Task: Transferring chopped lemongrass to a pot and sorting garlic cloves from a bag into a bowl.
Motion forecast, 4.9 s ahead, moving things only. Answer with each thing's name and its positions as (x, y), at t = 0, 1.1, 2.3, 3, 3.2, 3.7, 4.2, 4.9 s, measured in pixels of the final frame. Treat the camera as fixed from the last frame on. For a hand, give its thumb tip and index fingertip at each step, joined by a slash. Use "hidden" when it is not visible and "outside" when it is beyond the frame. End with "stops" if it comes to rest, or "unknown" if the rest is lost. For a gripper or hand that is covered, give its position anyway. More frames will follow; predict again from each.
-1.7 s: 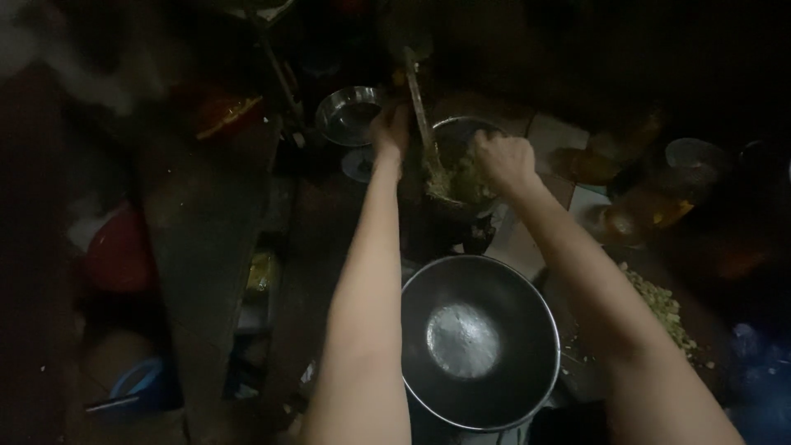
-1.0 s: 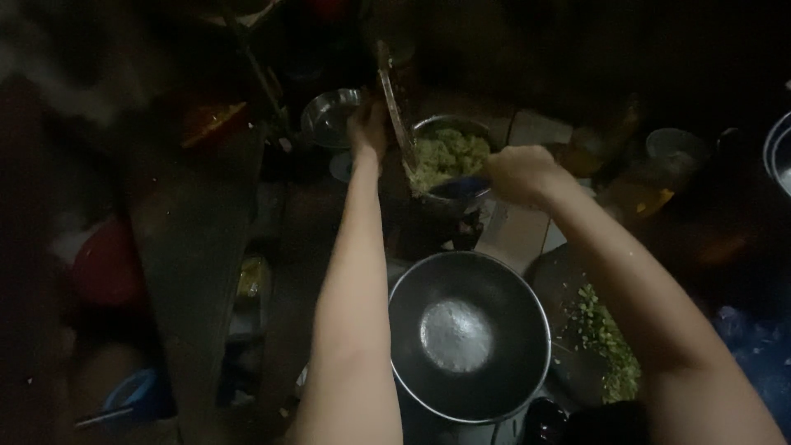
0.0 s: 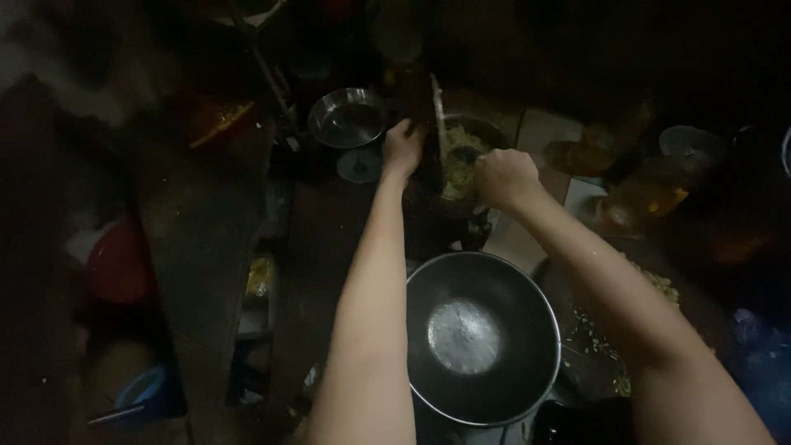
blue plastic spoon: (467, 156) (458, 141) (487, 157) (490, 132) (453, 148) (476, 129) (476, 136) (477, 146)
round metal lid: (440, 126) (417, 109) (424, 110) (413, 112) (417, 106) (437, 119) (434, 112) (412, 95)
left hand: (423, 122)/(409, 115) (397, 110)/(398, 102) (407, 109)/(399, 100) (395, 110)/(394, 105) (397, 108)/(389, 100) (414, 114)/(408, 106) (413, 111)/(407, 102) (393, 99)/(391, 94)
right hand: (490, 178)/(501, 185) (488, 159)/(474, 140) (514, 168)/(529, 170) (520, 153)/(523, 154) (483, 162)/(489, 167) (488, 150)/(505, 143) (495, 163)/(499, 167) (519, 156)/(527, 162)

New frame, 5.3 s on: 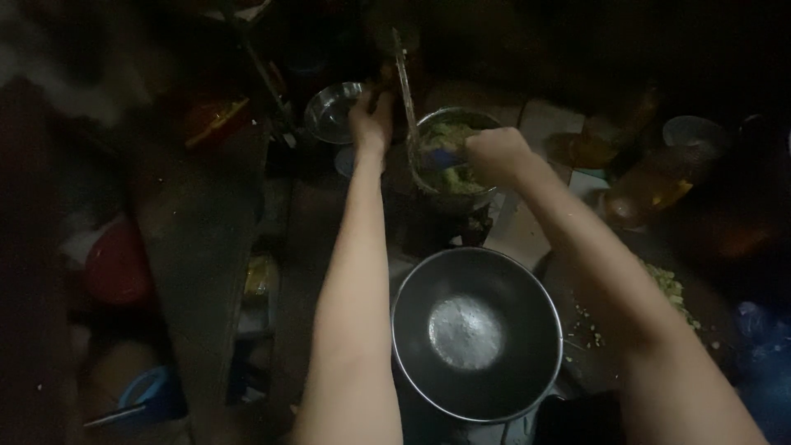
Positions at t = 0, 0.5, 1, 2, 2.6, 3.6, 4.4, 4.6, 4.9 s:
blue plastic spoon: (444, 158) hidden hidden (476, 168) hidden (453, 123) (475, 176) (484, 168) (494, 134)
round metal lid: (405, 90) (410, 96) (416, 93) (406, 94) (424, 105) (419, 102) stops
left hand: (385, 95)/(377, 87) (388, 94)/(383, 87) (393, 94)/(382, 88) (385, 93)/(383, 84) (402, 104)/(393, 93) (398, 101)/(386, 93) (399, 97)/(388, 88) stops
right hand: (485, 167)/(488, 164) (506, 158)/(509, 146) (497, 160)/(506, 153) (518, 164)/(526, 174) (494, 165)/(507, 170) (487, 148)/(480, 133) (511, 169)/(510, 171) (528, 165)/(533, 167) (537, 147)/(539, 149)

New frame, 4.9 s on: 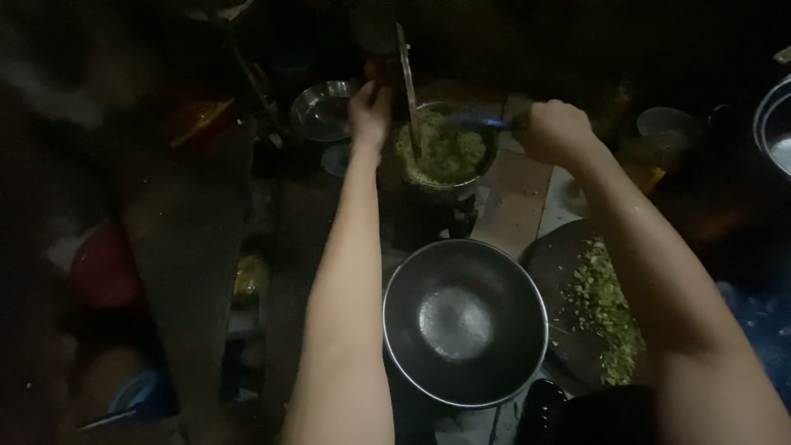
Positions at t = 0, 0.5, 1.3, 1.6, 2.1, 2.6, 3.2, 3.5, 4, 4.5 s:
blue plastic spoon: (482, 122) (581, 88) (742, 265) (733, 319) (755, 329) (723, 284) (485, 178) (466, 193) (428, 230) (473, 221)
steel grinder pot: (445, 147) (445, 147) (445, 147) (445, 147) (445, 147) (445, 147) (433, 154) (434, 186) (444, 219) (443, 233)
round metal lid: (408, 87) (462, 85) (640, 298) stops
left hand: (385, 86)/(381, 80) (440, 82)/(450, 75) (523, 279)/(521, 279) (494, 206)/(491, 204) (482, 197)/(472, 187) (493, 286)/(498, 270) (375, 192)/(368, 199) (383, 255)/(382, 245) (390, 297)/(393, 292) (389, 302)/(390, 294)
right hand: (525, 133)/(527, 136) (582, 127)/(585, 130) (719, 293)/(713, 297) (711, 341)/(715, 345) (727, 355)/(724, 356) (721, 325)/(717, 337) (520, 223)/(517, 173) (502, 236)/(499, 191) (447, 269)/(428, 230) (483, 273)/(476, 221)

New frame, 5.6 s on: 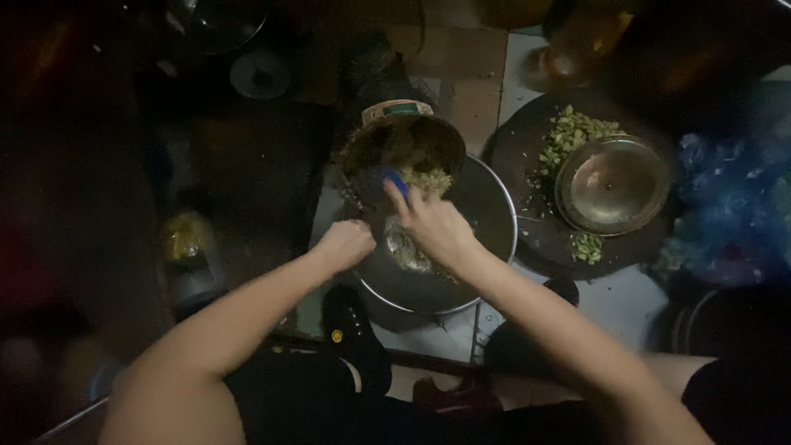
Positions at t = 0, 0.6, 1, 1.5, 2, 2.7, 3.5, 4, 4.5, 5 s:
blue plastic spoon: (393, 183) (437, 143) (440, 210) (428, 157) (430, 187) (434, 192) (438, 151) (423, 181) (425, 195) (421, 148)
left hand: (363, 247)/(360, 249) (361, 246)/(361, 243) (363, 246)/(361, 246) (361, 245)/(359, 244) (362, 245)/(361, 246) (365, 248)/(362, 248) (362, 245)/(361, 245) (364, 243)/(363, 244) (365, 241)/(362, 240) (365, 235)/(363, 227)
right hand: (422, 214)/(390, 176) (465, 186)/(444, 145) (459, 243)/(449, 201) (462, 187)/(445, 153) (481, 231)/(446, 187) (461, 218)/(442, 182) (461, 194)/(438, 159) (455, 202)/(439, 166) (421, 206)/(413, 210) (425, 160)/(419, 158)

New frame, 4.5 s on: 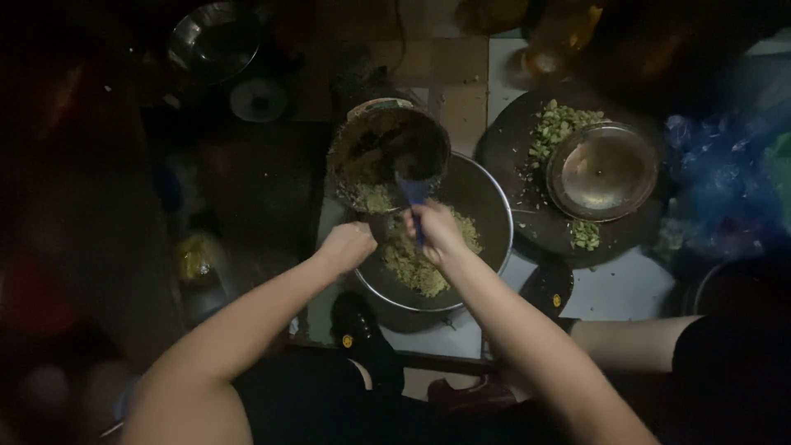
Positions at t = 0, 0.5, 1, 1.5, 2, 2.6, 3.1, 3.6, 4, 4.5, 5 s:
blue plastic spoon: (414, 195) (405, 147) (360, 138) (407, 190) (388, 166) (391, 162) (421, 116) (366, 118) (347, 147) (400, 128) (368, 172)
steel grinder pot: (388, 157) (390, 150) (383, 145) (389, 148) (389, 145) (390, 139) (391, 140) (386, 144) (385, 138) (390, 141) (389, 144)
left hand: (360, 246)/(358, 246) (360, 241)/(357, 233) (355, 243)/(352, 240) (357, 242)/(354, 236) (357, 240)/(355, 235) (359, 238)/(355, 234) (362, 237)/(360, 230) (355, 243)/(353, 235) (362, 245)/(358, 243) (360, 236)/(357, 224) (358, 240)/(352, 231)
right hand: (411, 207)/(404, 212) (411, 162)/(405, 160) (388, 166)/(368, 136) (456, 202)/(415, 183) (420, 197)/(400, 164) (439, 197)/(418, 155) (450, 157)/(436, 128) (413, 152)/(391, 107) (403, 186)/(373, 151) (451, 158)/(429, 121) (429, 186)/(398, 162)

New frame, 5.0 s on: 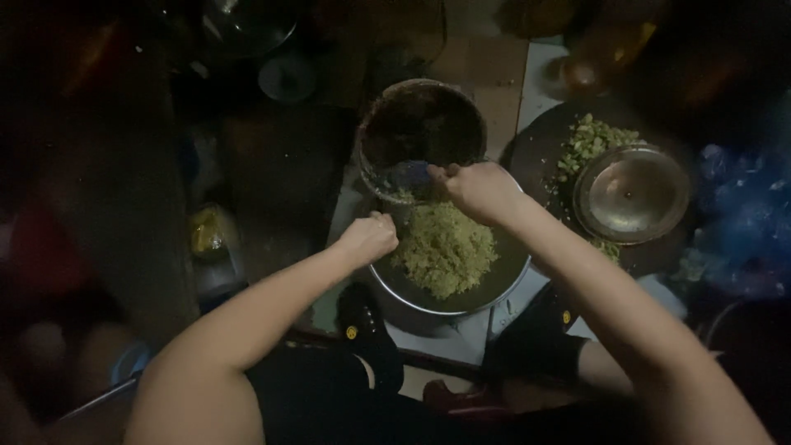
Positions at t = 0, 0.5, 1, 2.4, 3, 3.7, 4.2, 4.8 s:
blue plastic spoon: (414, 176) (463, 146) (444, 186) (458, 263) (518, 281) stops
steel grinder pot: (421, 141) (419, 142) (420, 140) (389, 74) (389, 57) stops
round metal lid: (632, 193) (632, 193) (632, 193) (632, 193) (634, 196) (529, 203) (467, 237) (476, 238)
pile of chopped lemongrass: (592, 140) (592, 140) (592, 140) (592, 140) (592, 140) (592, 140) (592, 140) (614, 169)
left hand: (379, 235)/(374, 226) (379, 233)/(377, 221) (380, 231)/(379, 218) (350, 188)/(348, 184) (339, 140)/(342, 129) (492, 160)/(501, 144) (558, 160)/(555, 152) (601, 152)/(589, 114)
right hand: (461, 190)/(432, 162) (482, 177)/(470, 137) (484, 203)/(460, 174) (483, 290)/(483, 273) (713, 190)/(712, 204) (553, 251)/(548, 240) (487, 278)/(481, 266) (596, 200)/(662, 178)

